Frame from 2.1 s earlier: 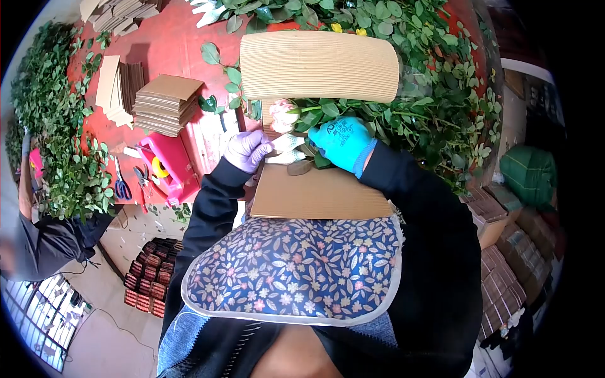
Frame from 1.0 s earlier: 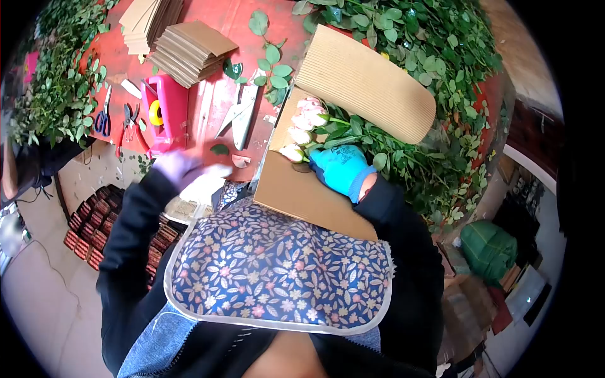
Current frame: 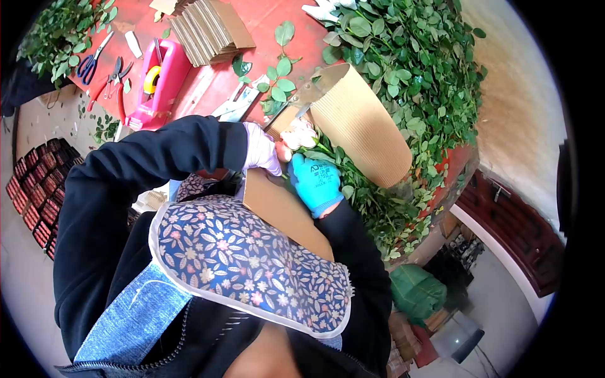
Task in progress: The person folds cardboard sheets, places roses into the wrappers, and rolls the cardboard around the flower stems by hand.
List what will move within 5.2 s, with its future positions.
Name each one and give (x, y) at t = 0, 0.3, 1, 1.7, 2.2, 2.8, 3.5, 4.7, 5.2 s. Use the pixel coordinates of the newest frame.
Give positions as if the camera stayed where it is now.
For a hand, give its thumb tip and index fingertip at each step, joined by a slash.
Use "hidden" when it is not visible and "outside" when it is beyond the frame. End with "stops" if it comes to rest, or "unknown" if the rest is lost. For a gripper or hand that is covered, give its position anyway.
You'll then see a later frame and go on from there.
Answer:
bunch of pale pink roses: (317, 154) (317, 154) (313, 157) (312, 163) (308, 166) (302, 172) (307, 165) (301, 166) (301, 175)
left hand: (264, 169)/(273, 171) (271, 165)/(271, 161) (276, 164)/(287, 159) (270, 159)/(284, 157) (271, 160)/(289, 160) (281, 150)/(297, 146) (275, 148)/(299, 145) (290, 140)/(303, 141) (292, 153)/(309, 155)
right hand: (293, 167)/(299, 167) (291, 166)/(299, 167) (298, 165)/(305, 167) (305, 185)/(306, 176) (317, 157)/(322, 136) (317, 157)/(320, 142) (327, 150)/(336, 136) (319, 157)/(327, 142) (313, 164)/(322, 147)

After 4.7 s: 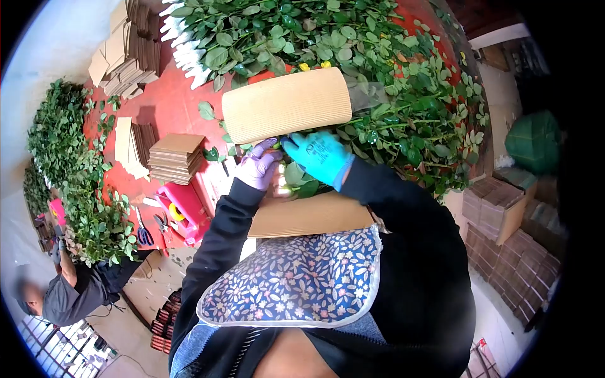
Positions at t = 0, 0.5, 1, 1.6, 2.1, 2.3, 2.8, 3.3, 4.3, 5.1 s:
bunch of pale pink roses: (298, 172) (300, 179) (297, 174) (297, 172) (312, 159) (309, 155) hidden hidden hidden hidden
smooth brown paper sheet: hidden hidden hidden hidden hidden hidden (286, 208) (292, 210) (304, 190) (300, 194)
left hand: (274, 164)/(279, 156) (275, 174)/(283, 164) (279, 180)/(282, 166) (278, 179)/(281, 165) (271, 172)/(278, 146) (268, 167)/(278, 142) (268, 166)/(268, 146) (275, 171)/(270, 150) (260, 198)/(268, 187) (185, 148)/(180, 154)
right hand: (300, 153)/(292, 139) (304, 161)/(296, 144) (302, 155)/(288, 139) (301, 154)/(284, 136) (326, 84)/(322, 60) (327, 75)/(325, 48) (314, 137)/(288, 125) (271, 177)/(259, 141) (286, 183)/(270, 157) (289, 187)/(270, 159)

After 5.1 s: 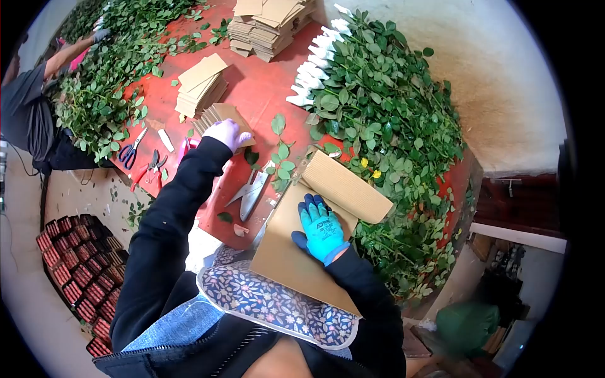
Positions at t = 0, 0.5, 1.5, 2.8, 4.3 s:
smooth brown paper sheet: (302, 246) (300, 257) (313, 249) (303, 256) (314, 241)
small cardboard divider: (233, 121) (256, 155) (295, 209) (298, 215) (307, 210)
left hand: (246, 135)/(234, 134) (239, 169)/(238, 140) (287, 226)/(283, 208) (283, 221)/(288, 220) (300, 219)/(311, 195)
right hand: (298, 235)/(303, 205) (298, 233)/(303, 206) (298, 234)/(302, 205) (304, 234)/(309, 209) (300, 258)/(304, 244)

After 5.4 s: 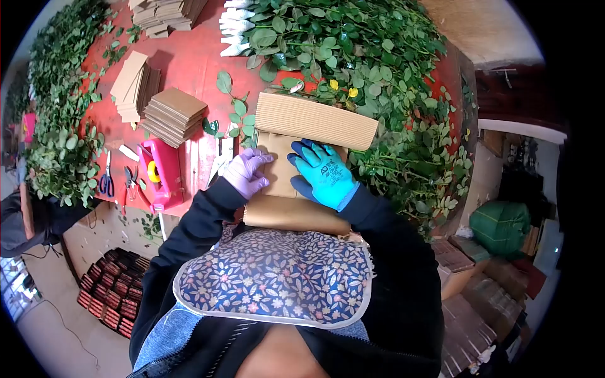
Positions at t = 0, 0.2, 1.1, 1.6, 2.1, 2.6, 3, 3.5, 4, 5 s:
smooth brown paper sheet: (298, 197) (298, 194) (297, 214) stops
pair of roses with white sleeves: hidden hidden hidden (325, 49) (315, 42) (317, 45) (331, 166) (329, 190) (323, 184) (332, 186)
left hand: (263, 180)/(271, 158) (267, 178)/(272, 157) (279, 183)/(278, 155) (278, 183)/(281, 152) (275, 181)/(278, 154) (274, 181)/(281, 155) (265, 172)/(276, 159) (268, 181)/(274, 159) (269, 186)/(279, 154) (274, 197)/(277, 182)
right hand: (298, 179)/(293, 157) (298, 182)/(294, 158) (312, 17)/(313, 6) (334, 53)/(321, 38) (327, 49)/(313, 25) (337, 48)/(316, 27) (385, 158)/(357, 138) (352, 202)/(350, 205) (354, 194)/(351, 191) (372, 141)/(371, 124)

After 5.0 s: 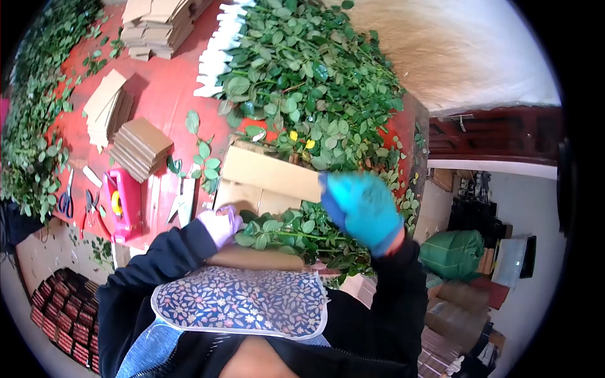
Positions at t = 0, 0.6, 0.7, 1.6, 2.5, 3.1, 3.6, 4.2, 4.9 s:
rose with white sleeve: hidden (290, 71) (293, 76) (311, 62) (293, 221) stops
rose with white sleeve: hidden hidden hidden hidden hidden (286, 66) (351, 108) (294, 208) (306, 216)
left hand: (233, 239)/(237, 225) (234, 238)/(235, 224) (233, 238)/(235, 225) (238, 228)/(237, 215) (233, 224)/(241, 215) (232, 226)/(242, 213) (232, 224)/(242, 206) (233, 222)/(235, 210) (234, 223)/(243, 209)
right hand: (328, 196)/(328, 181) (292, 67)/(294, 63) (293, 73)/(295, 69) (327, 85)/(322, 68) (309, 234)/(314, 220) (282, 70)/(283, 63) (347, 119)/(347, 107) (304, 219)/(297, 202) (300, 220)/(296, 210)

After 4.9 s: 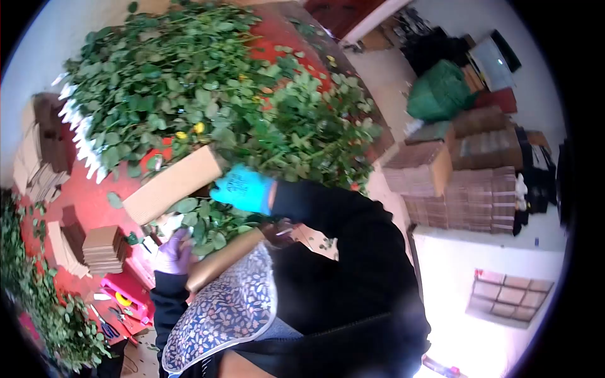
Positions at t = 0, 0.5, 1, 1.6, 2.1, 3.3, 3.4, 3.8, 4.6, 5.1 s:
rose with white sleeve: (232, 192) (155, 136) (113, 71) hidden hidden hidden hidden hidden hidden hidden
rose with white sleeve: hidden hidden hidden (79, 157) (209, 205) (216, 202) (216, 202) hidden hidden hidden
rose with white sleeve: hidden hidden hidden hidden hidden (144, 111) (139, 110) (198, 195) (219, 202) (217, 203)
left hand: (187, 247)/(183, 231) (188, 253)/(181, 235) (190, 255)/(180, 234) (185, 251)/(182, 239) (185, 258)/(185, 243) (192, 260)/(181, 233) (192, 261)/(179, 232) (179, 254)/(173, 229) (189, 246)/(180, 221) (176, 249)/(169, 242)
right hand: (230, 199)/(218, 195) (145, 146)/(130, 142) (100, 76)/(98, 74) (117, 138)/(99, 135) (232, 193)/(219, 189) (159, 113)/(154, 108) (155, 103)/(151, 99) (231, 171)/(220, 167) (202, 205)/(200, 201) (201, 212)/(198, 207)

